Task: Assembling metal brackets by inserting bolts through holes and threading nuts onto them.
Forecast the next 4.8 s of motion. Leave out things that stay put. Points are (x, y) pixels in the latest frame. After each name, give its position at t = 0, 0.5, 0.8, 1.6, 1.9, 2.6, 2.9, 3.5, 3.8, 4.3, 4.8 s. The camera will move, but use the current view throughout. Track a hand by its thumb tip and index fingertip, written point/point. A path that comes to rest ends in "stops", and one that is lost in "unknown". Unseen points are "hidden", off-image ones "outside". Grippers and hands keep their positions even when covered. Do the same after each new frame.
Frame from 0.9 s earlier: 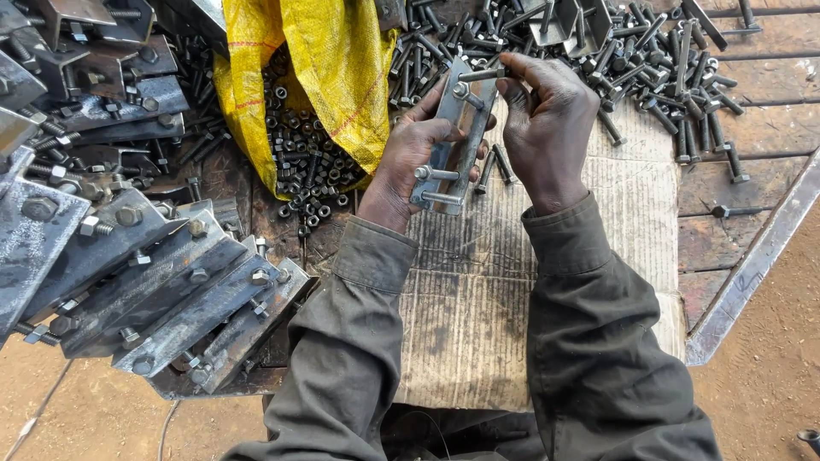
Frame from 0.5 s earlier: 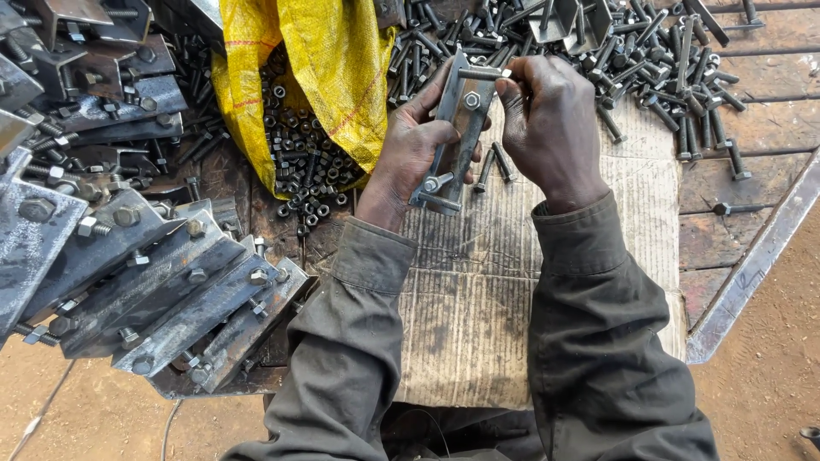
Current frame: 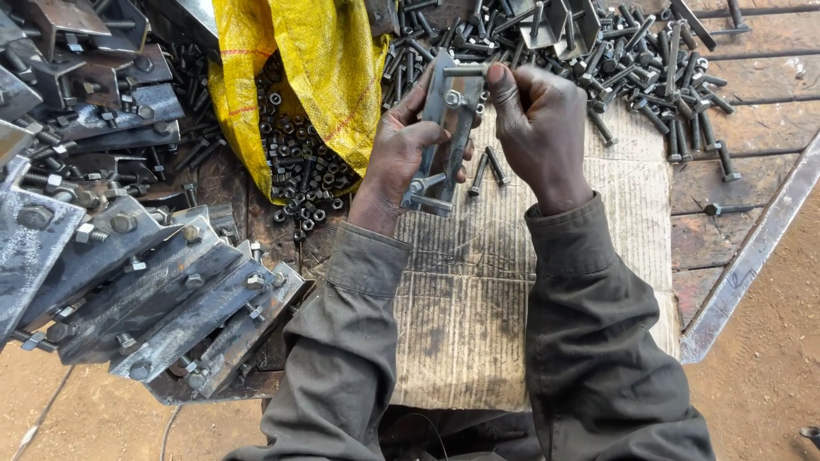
steel angle bracket with bolts: (445, 133) (443, 132) (440, 133) (443, 134) (443, 133) (429, 120) (427, 126) (376, 113) (379, 116) (384, 122) (392, 125)
small steel hex nut: (487, 70) (486, 67) (484, 67) (486, 69) (481, 69) hidden hidden hidden (368, 37) (370, 45) (381, 52)
left hand: (445, 138)/(438, 56) (445, 138)/(444, 68) (447, 137)/(459, 94) (448, 138)/(460, 86) (445, 138)/(458, 88) (427, 95)/(418, 68) (425, 98)/(435, 82) (354, 71)/(371, 68) (360, 73)/(374, 70) (355, 72)/(382, 70) (354, 72)/(393, 76)
right hand: (494, 65)/(499, 87) (499, 59)/(503, 81) (500, 58)/(499, 91) (503, 58)/(500, 97) (493, 61)/(490, 94) (435, 138)/(435, 145) (523, 85)/(516, 57) (431, 158)/(452, 150) (430, 173)/(446, 158) (432, 171)/(424, 138) (421, 147)/(453, 172)

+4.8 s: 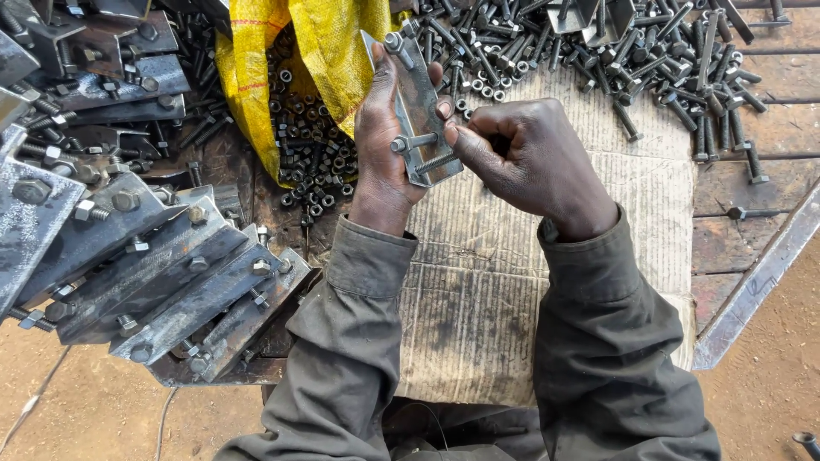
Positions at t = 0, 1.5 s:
right hand: (447, 134)/(478, 163) (461, 129)/(468, 86)

